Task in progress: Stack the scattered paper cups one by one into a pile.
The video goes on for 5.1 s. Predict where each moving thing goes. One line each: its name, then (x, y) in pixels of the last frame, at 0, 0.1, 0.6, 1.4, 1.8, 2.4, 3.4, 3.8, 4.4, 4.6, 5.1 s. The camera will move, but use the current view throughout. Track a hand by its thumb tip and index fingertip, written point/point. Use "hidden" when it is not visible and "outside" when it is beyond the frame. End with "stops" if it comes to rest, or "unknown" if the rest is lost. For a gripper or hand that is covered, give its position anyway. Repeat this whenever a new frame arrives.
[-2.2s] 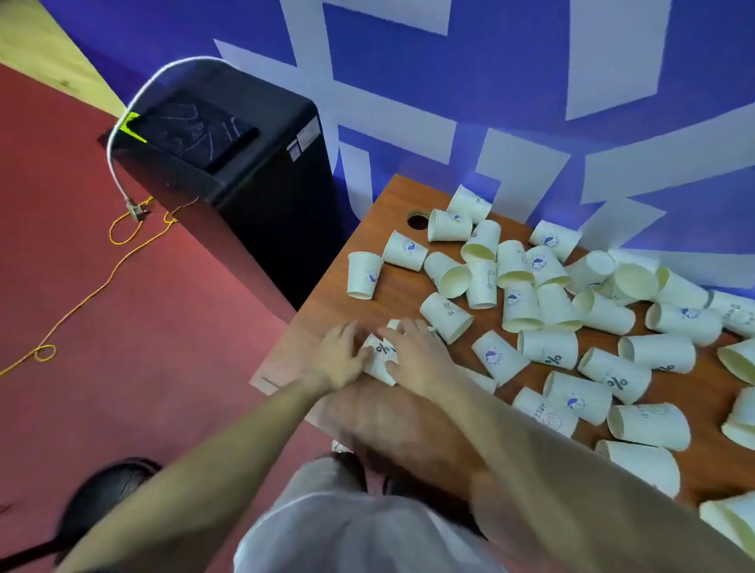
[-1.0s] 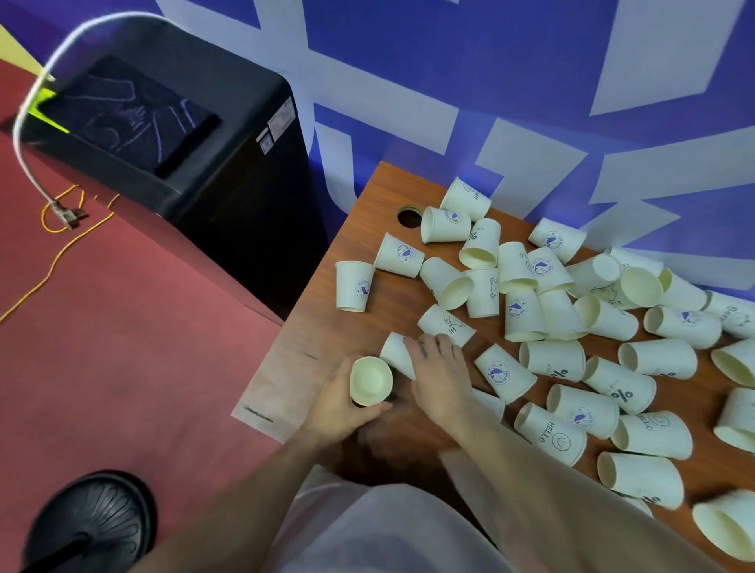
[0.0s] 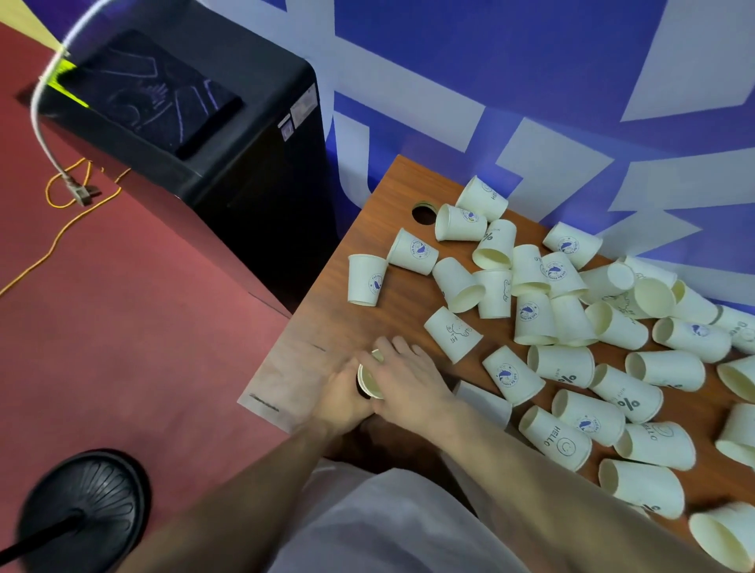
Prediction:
white paper cup with % print: (367, 383) (365, 382) (374, 378) (381, 377) (383, 373) (384, 373) (393, 371) (391, 370) (380, 378) stops
white paper cup with line drawing: (453, 334) (453, 334) (453, 334) (423, 339) (401, 365) (386, 368) (392, 368) (391, 368) hidden hidden hidden
white paper cup: (458, 285) (458, 285) (458, 285) (458, 285) (458, 285) (458, 285) (439, 287) (409, 318) (386, 380) stops
left hand: (391, 397)/(384, 371) (391, 396)/(384, 368) (393, 394)/(381, 356) (396, 398)/(379, 352) (402, 392)/(392, 350) (392, 392)/(386, 359) (398, 393)/(386, 343) (402, 392)/(388, 348) (402, 397)/(392, 366) (401, 395)/(389, 363) (401, 398)/(386, 351)
right hand: (375, 398)/(358, 349) (374, 398)/(355, 344) (375, 384)/(369, 343) (422, 367)/(431, 324) (400, 394)/(392, 344) (380, 394)/(372, 342) (425, 312)/(448, 270) (407, 344)/(409, 299) (387, 407)/(378, 355) (384, 397)/(374, 352) (380, 417)/(364, 342)

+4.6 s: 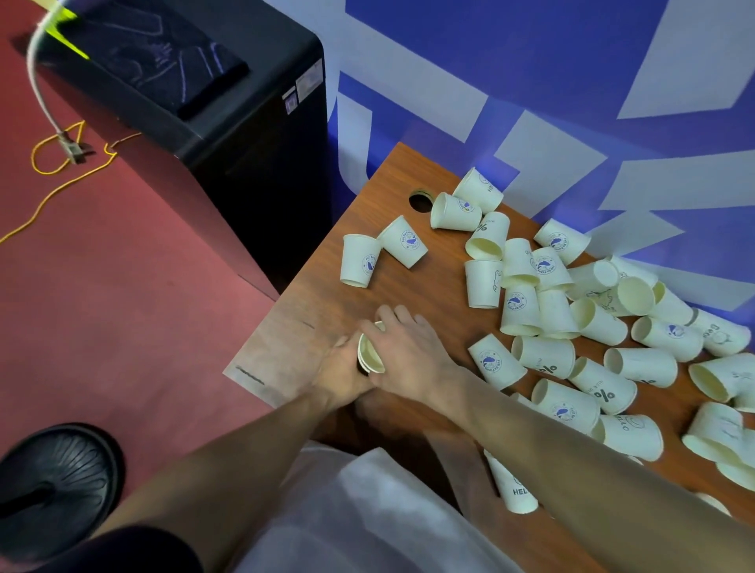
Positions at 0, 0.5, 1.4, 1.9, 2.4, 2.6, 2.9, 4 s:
white paper cup with % print: (367, 357) (370, 359) (350, 347) (350, 344) (382, 354) (389, 354) (391, 355) (388, 334)
white paper cup: (373, 352) (371, 355) (350, 344) (349, 341) hidden hidden hidden hidden
white paper cup with blue logo: (360, 260) (360, 260) (351, 258) (364, 261) (400, 325) (397, 344) (394, 351) (389, 335)
left hand: (387, 375)/(378, 344) (387, 376)/(375, 332) (365, 358)/(344, 324) (364, 359)/(345, 331) (405, 367)/(388, 343) (409, 373)/(399, 345) (409, 375)/(394, 343) (398, 351)/(386, 317)
right hand: (371, 373)/(364, 328) (366, 392)/(355, 318) (337, 256)/(363, 231) (348, 271)/(375, 218) (392, 352)/(395, 299) (394, 368)/(395, 315) (399, 378)/(392, 317) (397, 266)/(393, 220)

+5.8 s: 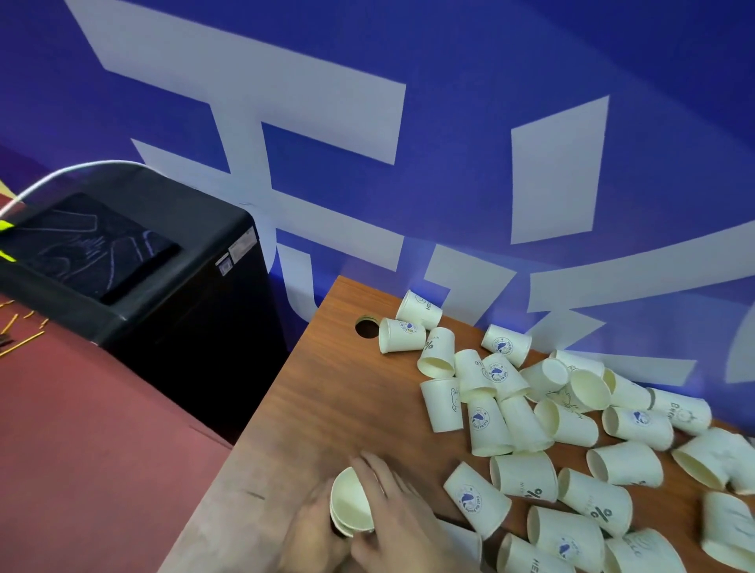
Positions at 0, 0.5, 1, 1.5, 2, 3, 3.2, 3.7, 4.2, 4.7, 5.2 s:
white paper cup with % print: hidden hidden (361, 502) (377, 509) (377, 522) (379, 518) (385, 520) (384, 520) (386, 521) (383, 527) (375, 526)
white paper cup with blue logo: hidden hidden (362, 498) (380, 507) hidden hidden hidden hidden hidden hidden hidden
white paper cup with % print: (462, 547) (462, 547) (462, 547) (440, 539) (410, 495) (384, 514) (383, 513) (381, 513) (383, 513) hidden hidden
white paper cup with blue logo: (477, 499) (477, 499) (477, 499) (477, 499) (477, 499) (477, 499) (477, 499) (478, 500) (463, 486) (413, 518) (384, 533)

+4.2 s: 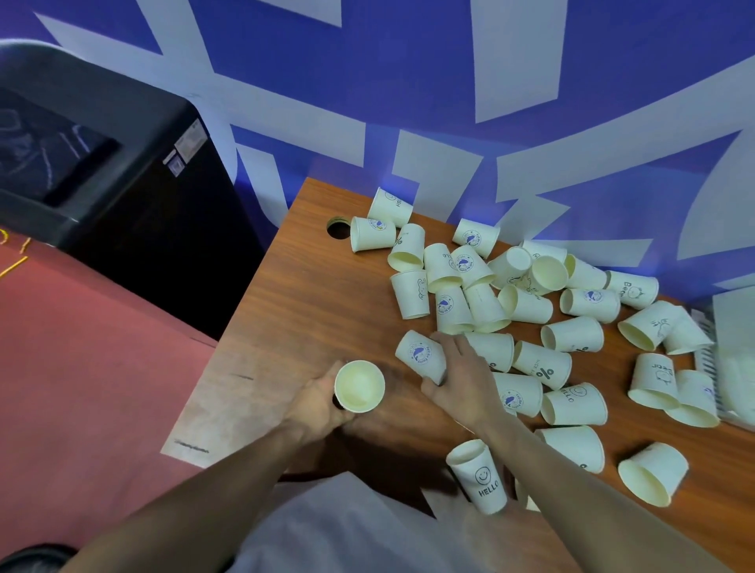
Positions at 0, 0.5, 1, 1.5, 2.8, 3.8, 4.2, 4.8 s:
white paper cup with blue logo: (421, 356) (367, 375) (346, 391) (344, 391) (374, 396) hidden hidden hidden
white paper cup with HELLO smiley: (489, 418) (489, 418) (489, 418) (489, 418) (480, 414) (369, 397) (359, 401) (373, 392)
left hand: (363, 412)/(353, 369) (364, 412)/(357, 371) (365, 413)/(356, 364) (361, 414)/(353, 366) (377, 427)/(374, 374) (374, 424)/(371, 379) (366, 421)/(358, 375) (369, 424)/(369, 371)
right hand: (425, 383)/(431, 340) (374, 399)/(367, 351) (353, 412)/(342, 364) (349, 418)/(328, 355) (489, 440)/(485, 391) (382, 418)/(370, 371) (361, 430)/(345, 370) (383, 435)/(369, 357)

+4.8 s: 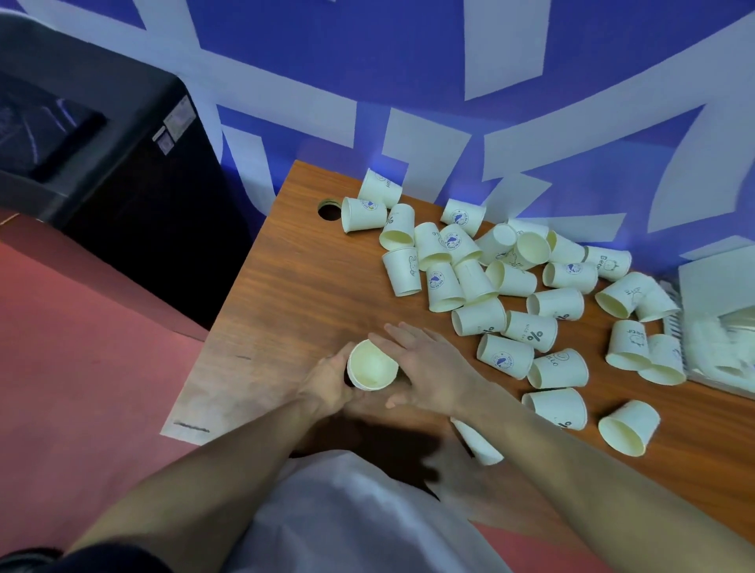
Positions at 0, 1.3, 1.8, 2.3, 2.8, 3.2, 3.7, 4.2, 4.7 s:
white paper cup with % print: (370, 369) (371, 376) (364, 379) (364, 378) (365, 380) (394, 389) (468, 411) (461, 418) (463, 420)
white paper cup with HELLO smiley: (478, 443) (447, 368) (392, 355) (369, 376) (368, 376) (400, 387) (479, 412) (471, 418) hidden
white paper cup with blue logo: (538, 452) (538, 452) (538, 452) (538, 452) (538, 452) (538, 452) (538, 452) (540, 454) (530, 421)
left hand: (369, 395)/(368, 345) (377, 411)/(374, 364) (373, 399)/(364, 363) (368, 401)/(364, 358) (376, 409)/(370, 356) (399, 418)/(393, 367) (479, 442)/(459, 394) (477, 447)/(451, 398) (474, 444)/(460, 396)
right hand: (386, 401)/(370, 328) (433, 387)/(437, 346) (383, 382)/(379, 330) (365, 407)/(358, 343) (365, 402)/(357, 334) (398, 419)/(394, 343) (526, 459)/(513, 403) (539, 465)/(524, 426) (519, 436)/(510, 397)

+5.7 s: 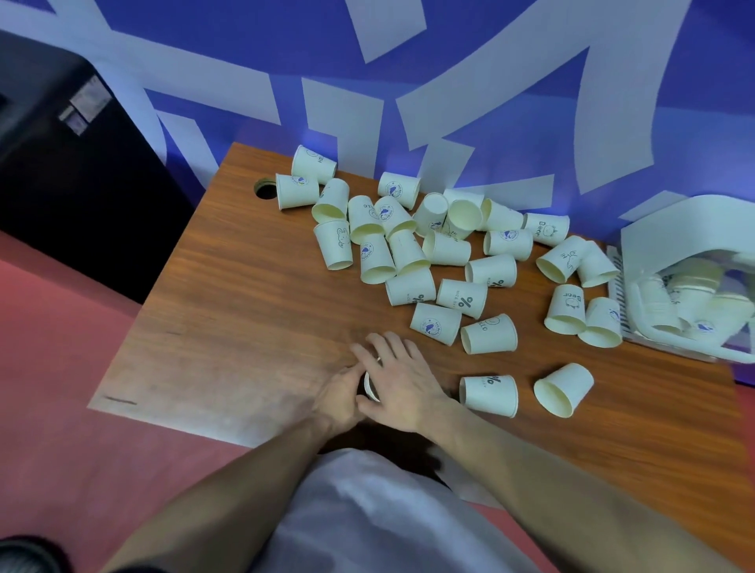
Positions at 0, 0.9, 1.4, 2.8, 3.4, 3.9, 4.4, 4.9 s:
white paper cup with % print: (370, 386) (389, 384) (390, 384) (397, 374) (411, 369) (411, 369) (408, 371) (399, 374)
white paper cup with blue logo: (374, 384) (393, 382) (392, 382) hidden hidden hidden hidden hidden
white paper cup with % print: (488, 395) (480, 383) (444, 359) (395, 372) (407, 369) (407, 368) hidden hidden
white paper cup with HELLO smiley: (488, 334) (488, 334) (488, 334) (488, 334) (481, 342) (472, 328) (426, 365) (405, 370)
left hand: (377, 402)/(377, 371) (399, 425)/(383, 346) (398, 420)/(385, 350) (401, 401)/(395, 354) (410, 398)/(409, 349) (412, 397)/(406, 349) (418, 397)/(410, 351) (396, 397)/(403, 355)
right hand: (360, 399)/(357, 345) (491, 400)/(481, 354) (445, 382)/(448, 340) (417, 351)/(421, 305) (497, 353)/(481, 318) (468, 348)/(474, 309) (424, 384)/(420, 337) (392, 392)/(388, 343)

